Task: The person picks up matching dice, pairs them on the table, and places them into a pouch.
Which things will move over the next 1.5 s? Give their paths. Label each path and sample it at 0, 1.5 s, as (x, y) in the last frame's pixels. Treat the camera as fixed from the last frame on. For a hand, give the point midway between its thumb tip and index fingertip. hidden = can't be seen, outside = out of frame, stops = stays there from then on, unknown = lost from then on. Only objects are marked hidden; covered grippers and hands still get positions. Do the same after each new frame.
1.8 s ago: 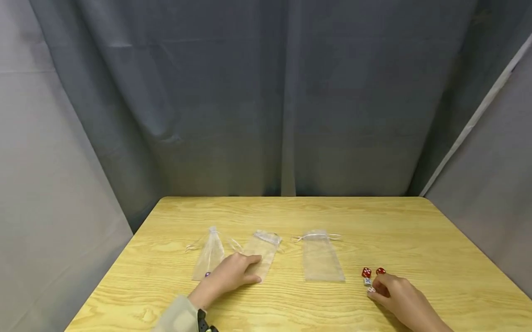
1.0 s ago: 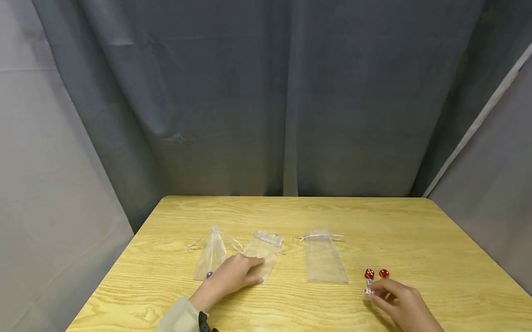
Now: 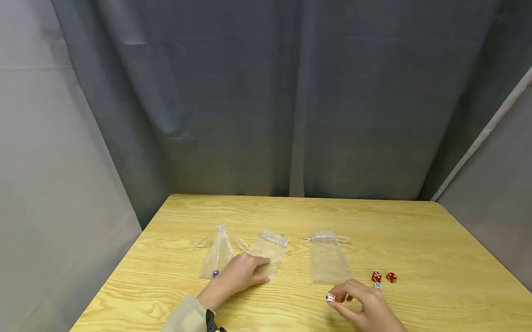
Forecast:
white die: (330, 298) (291, 327)
right hand: (335, 297) (298, 316)

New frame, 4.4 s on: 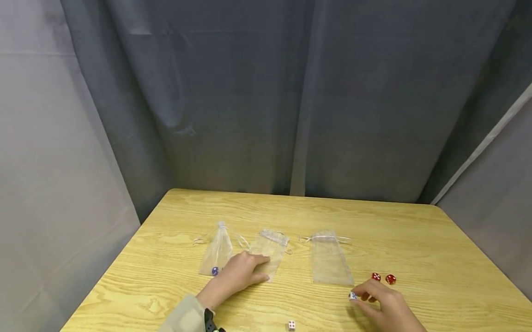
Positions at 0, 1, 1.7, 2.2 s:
white die: (353, 296) (306, 321) stops
right hand: (356, 295) (309, 319) (313, 312) unknown

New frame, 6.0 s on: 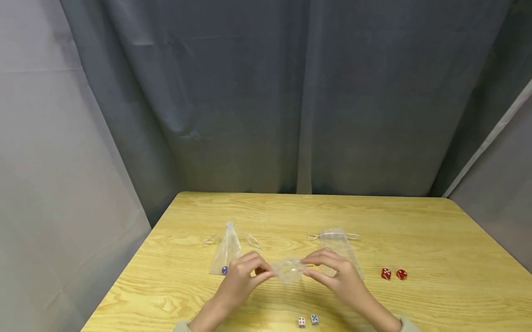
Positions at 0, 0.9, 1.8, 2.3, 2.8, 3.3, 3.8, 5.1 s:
white die: (302, 322) (302, 322) (302, 322) (302, 322) (302, 322) (302, 322) (302, 321) (319, 284)
white die: (314, 319) (314, 319) (314, 281) (304, 272) hidden hidden hidden hidden
right hand: (311, 264) (316, 317) (319, 281) (310, 270) (312, 273) (321, 287) (304, 319) (323, 282)

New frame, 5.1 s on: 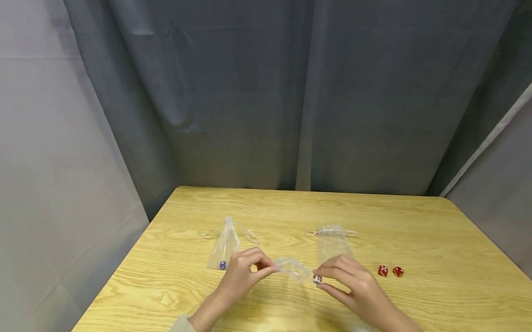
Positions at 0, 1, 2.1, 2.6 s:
white die: (318, 279) hidden (291, 276) hidden
left hand: (283, 267) (289, 270) (270, 264) unknown
right hand: (321, 277) (310, 269) (310, 269) unknown

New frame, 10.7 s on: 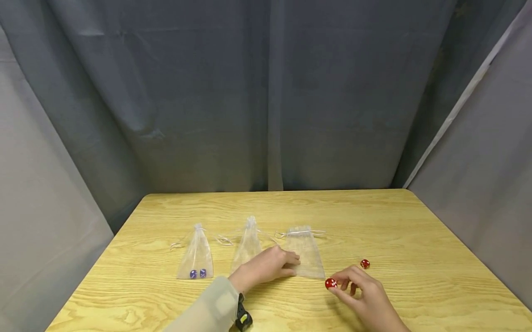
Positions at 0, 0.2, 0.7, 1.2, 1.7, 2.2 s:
red die: (331, 284) (318, 289) (303, 305) (297, 320) (299, 325) (299, 325)
right hand: (335, 282) (324, 286) (307, 304) (301, 318) (305, 311) (341, 287)

